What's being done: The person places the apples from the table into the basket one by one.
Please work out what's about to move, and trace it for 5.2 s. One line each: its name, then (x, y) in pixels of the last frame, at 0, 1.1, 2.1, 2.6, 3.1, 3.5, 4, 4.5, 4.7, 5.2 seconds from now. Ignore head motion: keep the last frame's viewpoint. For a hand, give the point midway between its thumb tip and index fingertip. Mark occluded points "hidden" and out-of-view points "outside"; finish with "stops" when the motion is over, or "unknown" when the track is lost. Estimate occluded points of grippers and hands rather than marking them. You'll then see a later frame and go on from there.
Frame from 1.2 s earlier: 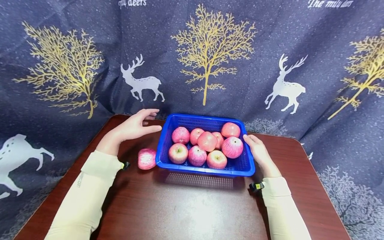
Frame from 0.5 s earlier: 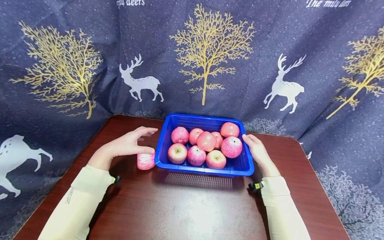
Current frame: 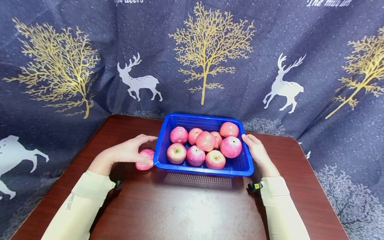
red streaked apple: (145, 159) (147, 158) (145, 154) (141, 143) (140, 134) (148, 129) (163, 124) (174, 127) (179, 129) (185, 133)
left hand: (154, 150) (155, 162) (152, 156) (147, 141) (145, 130) (154, 125) (168, 124) (180, 129) (185, 130) (191, 133)

